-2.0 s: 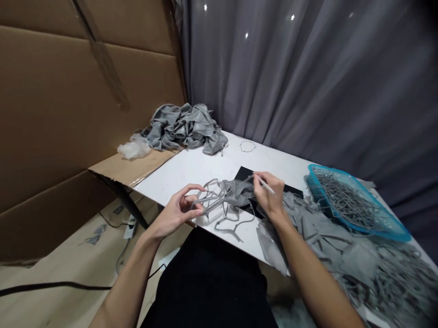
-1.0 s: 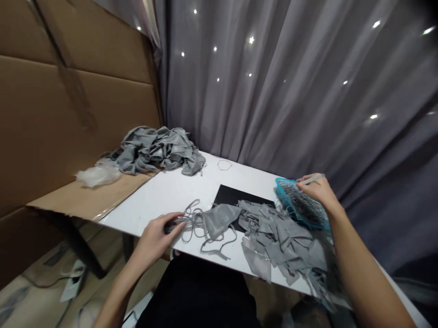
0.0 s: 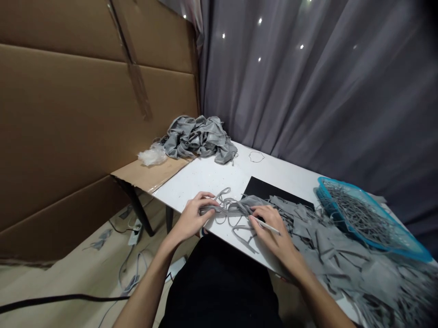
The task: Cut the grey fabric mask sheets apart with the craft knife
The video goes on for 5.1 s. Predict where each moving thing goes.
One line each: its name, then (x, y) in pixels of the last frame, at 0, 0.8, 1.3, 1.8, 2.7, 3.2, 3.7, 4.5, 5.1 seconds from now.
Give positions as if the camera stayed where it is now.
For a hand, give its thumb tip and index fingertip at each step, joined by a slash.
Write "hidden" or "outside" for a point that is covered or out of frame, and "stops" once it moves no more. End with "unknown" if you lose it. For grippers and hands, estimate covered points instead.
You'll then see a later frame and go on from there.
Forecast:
white craft knife: (266, 225) (279, 183) (278, 189) (263, 223) (262, 222) (261, 224) (249, 222) (401, 174) (421, 259)
grey fabric mask sheets with loops: (234, 211) (245, 214) (242, 211) (238, 210) (239, 210) (239, 211) (233, 210) (243, 214) (246, 216)
small grey fabric piece: hidden hidden hidden hidden hidden hidden hidden (367, 170) (358, 238)
left hand: (214, 209)/(220, 208) (237, 226)/(237, 214) (235, 221)/(236, 216) (236, 223)/(236, 220) (236, 221)/(234, 225) (235, 222)/(231, 227) (232, 217)/(227, 223) (225, 213)/(223, 220) (233, 216)/(232, 218)
right hand: (252, 217)/(250, 220) (249, 182)/(258, 192) (250, 187)/(253, 192) (238, 219)/(244, 226) (238, 221)/(242, 226) (238, 219)/(242, 228) (242, 209)/(236, 218) (373, 169)/(373, 179) (371, 233)/(368, 237)

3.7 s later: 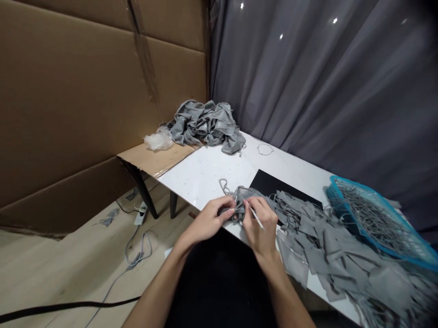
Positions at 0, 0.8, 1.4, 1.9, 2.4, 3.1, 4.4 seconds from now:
white craft knife: (255, 216) (437, 179) outside (275, 216) (266, 212) (245, 212) outside
grey fabric mask sheets with loops: (240, 202) (250, 207) (252, 210) (249, 206) (242, 206) (239, 201) (244, 210)
small grey fabric piece: hidden (395, 172) (372, 242) hidden hidden hidden hidden
left hand: (238, 209)/(233, 215) (232, 204)/(229, 211) (239, 208)/(237, 210) (240, 209)/(238, 215) (239, 210)/(238, 215) (234, 205)/(232, 214) (232, 200)/(230, 206)
right hand: (249, 202)/(243, 210) (403, 172)/(401, 182) (389, 239)/(384, 243) (249, 208)/(248, 217) (241, 206)/(242, 214) (243, 203)/(237, 206) outside

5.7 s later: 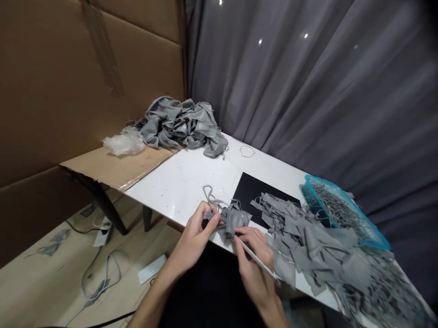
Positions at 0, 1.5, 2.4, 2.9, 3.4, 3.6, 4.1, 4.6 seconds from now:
white craft knife: (255, 258) (292, 260) (287, 231) (273, 233) (274, 241) (277, 243) (271, 245) (269, 243)
grey fabric mask sheets with loops: (231, 221) (241, 228) (239, 231) (234, 224) (237, 230) (237, 228) (238, 224) (238, 224)
left hand: (219, 212)/(211, 218) (217, 232)/(213, 232) (236, 237)/(238, 210) (228, 221)/(228, 216) (238, 235)/(240, 236) (236, 234)/(236, 235) (235, 228)/(233, 234) (236, 228)/(232, 235)
right hand: (240, 238)/(234, 247) (272, 244)/(272, 252) (257, 220)/(259, 228) (247, 222)/(243, 228) (248, 228)/(244, 234) (250, 227)/(247, 234) (243, 232)/(242, 240) (243, 231)/(243, 241)

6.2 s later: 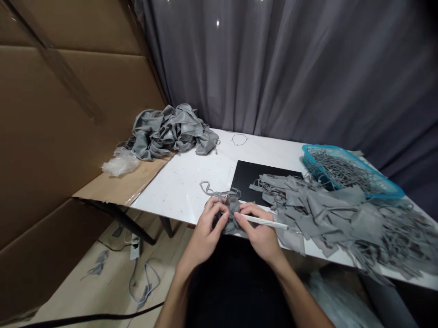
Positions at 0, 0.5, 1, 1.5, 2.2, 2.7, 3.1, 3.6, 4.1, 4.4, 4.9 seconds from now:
white craft knife: (262, 221) (261, 221) (259, 226) (283, 213) (376, 133) outside (409, 204) (299, 237) (305, 185) (317, 169) (281, 211)
grey fabric mask sheets with loops: (231, 210) (232, 210) (232, 211) (235, 206) (227, 197) (231, 213) (234, 203) (244, 215) (254, 179) (260, 168) (244, 196)
single grey fabric mask piece: hidden hidden hidden (252, 194) (301, 171) (363, 166) (342, 200) (353, 198) hidden hidden hidden
left hand: (229, 212)/(230, 218) (230, 212)/(230, 219) (230, 215)/(232, 220) (221, 213)/(222, 220) (221, 209)/(227, 210) (219, 204)/(222, 209) (234, 188)/(245, 193) (251, 174)/(247, 182) (272, 116)/(266, 135) (254, 129)/(251, 145) (240, 195)/(237, 205)
right hand: (236, 213)/(237, 222) (236, 213)/(238, 222) (237, 213)/(236, 222) (268, 191)/(260, 193) (367, 137)/(364, 141) (390, 157)/(393, 165) (362, 196)/(359, 196) (262, 229)/(265, 243) (265, 170)/(261, 178) (273, 155)/(270, 166) (251, 201)/(248, 211)

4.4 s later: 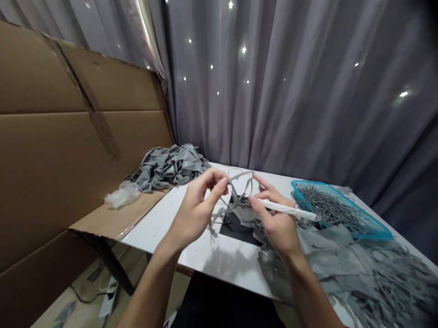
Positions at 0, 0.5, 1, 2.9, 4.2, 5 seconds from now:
white craft knife: (286, 210) (264, 250) (257, 248) (373, 180) (228, 216) (242, 231)
grey fabric mask sheets with loops: (239, 208) (231, 232) (226, 237) (192, 232) (186, 234) (199, 245)
left hand: (231, 179)/(230, 189) (226, 231)/(225, 241) (224, 241)/(224, 251) (183, 232)/(181, 239) (156, 234)/(159, 242) (203, 241)/(206, 265)
right hand: (251, 196)/(250, 205) (236, 238)/(234, 249) (230, 240)/(230, 249) (349, 181)/(348, 184) (199, 225)/(204, 228) (215, 237)/(221, 241)

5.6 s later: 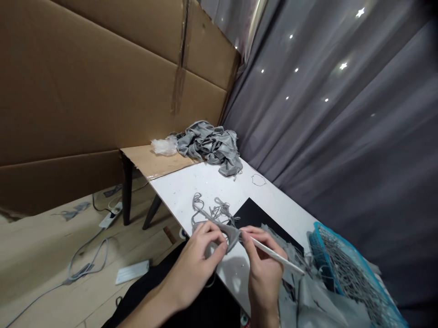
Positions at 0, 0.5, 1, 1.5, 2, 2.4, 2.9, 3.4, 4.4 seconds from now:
white craft knife: (274, 255) (275, 264) (277, 276) (276, 274) (276, 273) (270, 270) stops
left hand: (231, 239)/(226, 254) (228, 238)/(231, 252) (241, 255)/(231, 254) (236, 255)/(235, 244) (232, 254)/(235, 245) (230, 256)/(234, 237) (231, 258)/(233, 239) (229, 258)/(233, 239) (237, 258)/(241, 246)
right hand: (244, 235)/(244, 244) (247, 240)/(244, 249) (249, 255)/(245, 267) (247, 254)/(245, 264) (246, 253)/(244, 263) (240, 252)/(238, 262) (239, 254)/(237, 265) (238, 255)/(237, 269) (244, 255)/(239, 257)

